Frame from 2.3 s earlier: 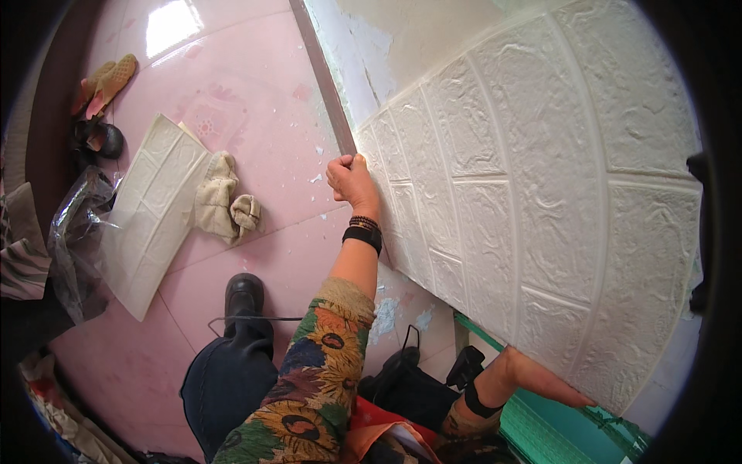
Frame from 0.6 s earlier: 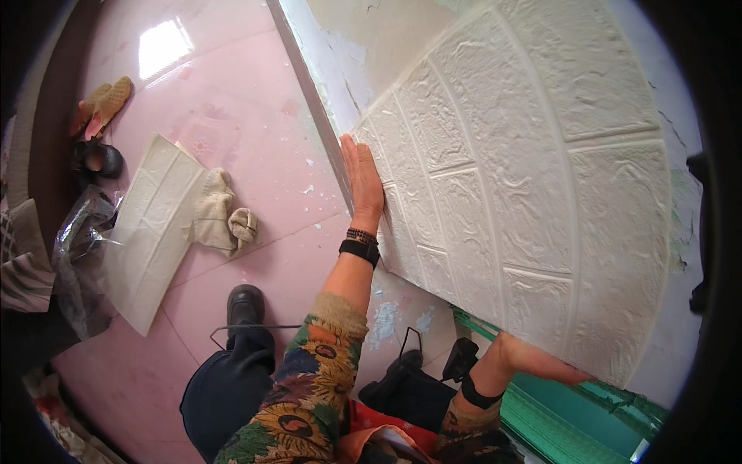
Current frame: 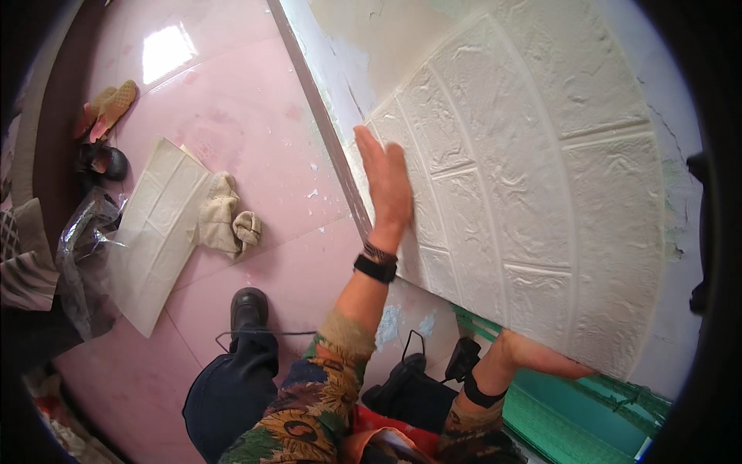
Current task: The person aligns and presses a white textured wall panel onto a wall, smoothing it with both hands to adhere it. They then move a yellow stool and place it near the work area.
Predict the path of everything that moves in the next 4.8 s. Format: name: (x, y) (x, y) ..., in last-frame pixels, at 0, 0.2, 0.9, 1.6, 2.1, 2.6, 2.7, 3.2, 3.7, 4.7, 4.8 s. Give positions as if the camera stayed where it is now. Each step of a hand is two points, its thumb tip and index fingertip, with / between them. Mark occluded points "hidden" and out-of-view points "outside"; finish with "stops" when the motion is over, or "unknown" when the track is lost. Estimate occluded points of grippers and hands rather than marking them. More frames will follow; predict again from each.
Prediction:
left hand: (399, 147)/(365, 125) (422, 152)/(383, 120) (442, 142)/(394, 102) (499, 141)/(434, 73) (494, 108)/(442, 46) (519, 97)/(461, 29) (527, 91)/(464, 21) (567, 88)/outside (602, 280)/(563, 146) (555, 317)/(527, 181) (558, 326)/(536, 192)
right hand: (584, 348)/(616, 348) (581, 346)/(618, 345) (600, 358)/(620, 323) (558, 354)/(594, 320) (518, 319)/(557, 313) (539, 337)/(553, 291) (539, 335)/(550, 288) (527, 323)/(540, 286) (571, 326)/(596, 269) (631, 291)/(641, 262) (635, 288)/(648, 264)

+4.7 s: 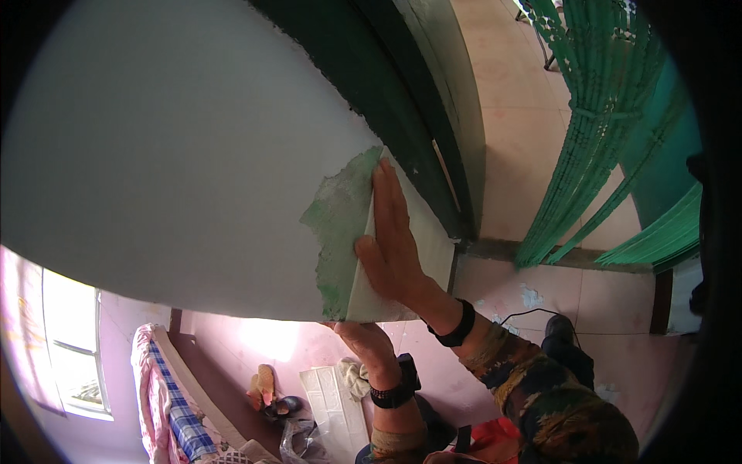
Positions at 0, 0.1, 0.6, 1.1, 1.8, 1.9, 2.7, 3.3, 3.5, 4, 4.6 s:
left hand: (323, 331)/(312, 289) (322, 334)/(315, 288) (341, 297)/(332, 289) (377, 299)/(382, 286) (383, 303)/(397, 288) (383, 303)/(396, 289) (395, 300)/(400, 288) (385, 304)/(399, 290) (388, 312)/(405, 299) (393, 326)/(411, 315) (400, 324)/(419, 314)
right hand: (360, 241)/(383, 173) (363, 230)/(382, 163) (383, 283)/(401, 228) (430, 263)/(439, 244) (445, 253)/(448, 243) (442, 260)/(446, 251) (437, 225)/(437, 235) (413, 210)/(434, 216) (405, 207)/(433, 209) (392, 204)/(420, 199) (375, 203)/(403, 188)

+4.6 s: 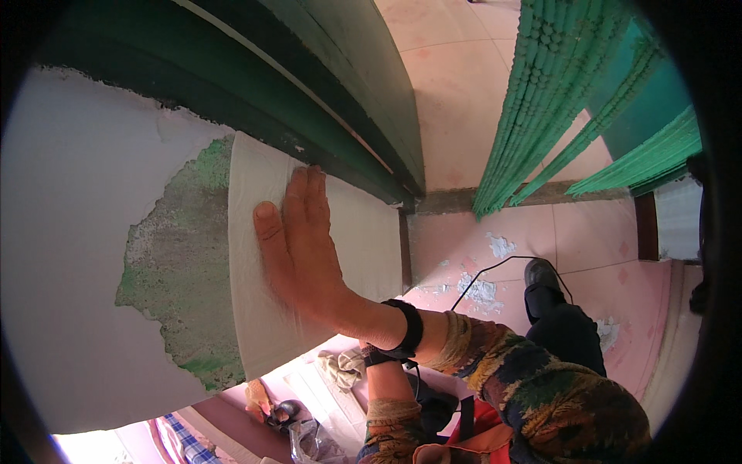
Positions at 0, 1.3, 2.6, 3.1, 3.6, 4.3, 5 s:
left hand: (360, 312)/(377, 298) (313, 288)/(319, 264) (233, 361)/(227, 302) (238, 362)/(230, 300) (253, 345)/(227, 301) (292, 295)/(238, 294) (290, 303)/(252, 291)
right hand: (261, 209)/(304, 172) (244, 240)/(249, 157) (254, 335)/(249, 240) (251, 346)/(252, 239) (244, 265)/(245, 181) (324, 272)/(339, 221) (374, 260)/(382, 237)

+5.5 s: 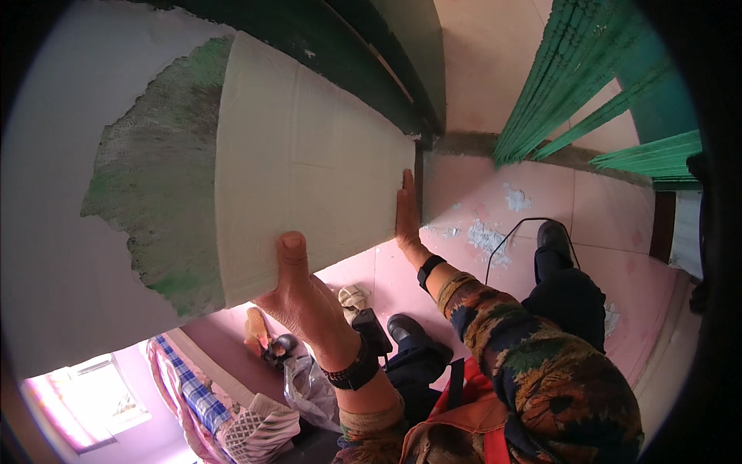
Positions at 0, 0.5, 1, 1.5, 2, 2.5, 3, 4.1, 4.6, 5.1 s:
left hand: (291, 234)/(252, 220) (284, 238)/(253, 223) (281, 239)/(247, 224) (278, 246)/(245, 232) (303, 231)/(275, 222) (253, 261)/(225, 237) (334, 220)/(336, 214) (374, 213)/(369, 213) (309, 212)/(320, 208) (254, 219)/(277, 212)
right hand: (392, 187)/(398, 167) (404, 221)/(412, 197) (409, 245)/(411, 211) (404, 200)/(413, 184) (385, 159)/(397, 139) (342, 150)/(335, 120) (367, 171)/(354, 121) (382, 160)/(376, 100) (408, 149)/(400, 96) (409, 161)/(406, 109)

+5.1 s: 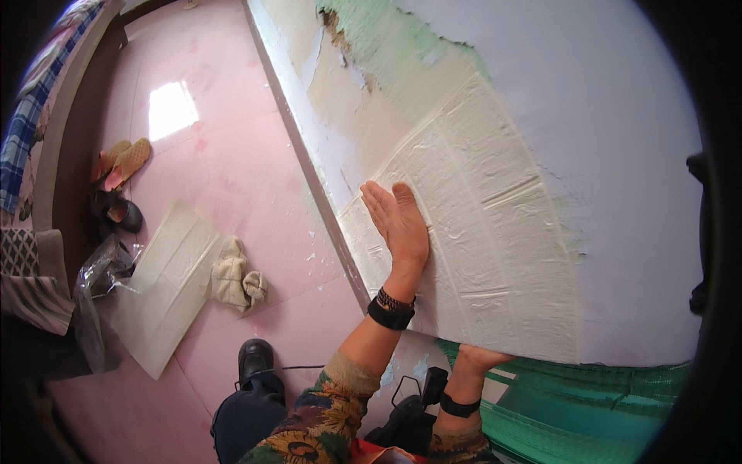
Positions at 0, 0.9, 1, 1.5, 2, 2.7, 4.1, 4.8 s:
left hand: (399, 185)/(368, 186) (464, 171)/(405, 142) (479, 173)/(418, 133) (545, 228)/(485, 166) (572, 318)/(504, 213) outside/(512, 381) unknown
right hand: (522, 336)/(521, 304) (499, 332)/(509, 303) (491, 328)/(507, 305) (526, 297)/(517, 268) (544, 349)/(546, 309) (557, 367)/(552, 348) outside (500, 437)/(501, 426)

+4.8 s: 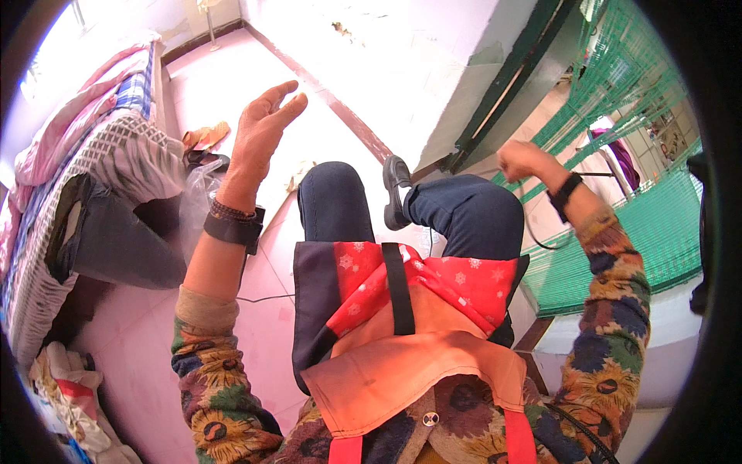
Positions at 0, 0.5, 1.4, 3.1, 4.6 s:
clear plastic backing film: (204, 204) (204, 204) (210, 217) (216, 368) hidden
narrow white brick-textured panel: (255, 205) (255, 205) (255, 205) (255, 205) (271, 176)
crumpled beige cloth: (301, 174) (301, 174) (301, 174) (307, 176) (322, 196)
left hand: (304, 97)/(295, 84) (255, 151)/(246, 144) (235, 231)/(221, 235) (212, 415)/(212, 415) (255, 230)/(259, 237)
right hand: (514, 180)/(510, 175) (532, 295)/(536, 290) (383, 147)/(386, 150) (323, 188)/(324, 191) (326, 189)/(329, 186)

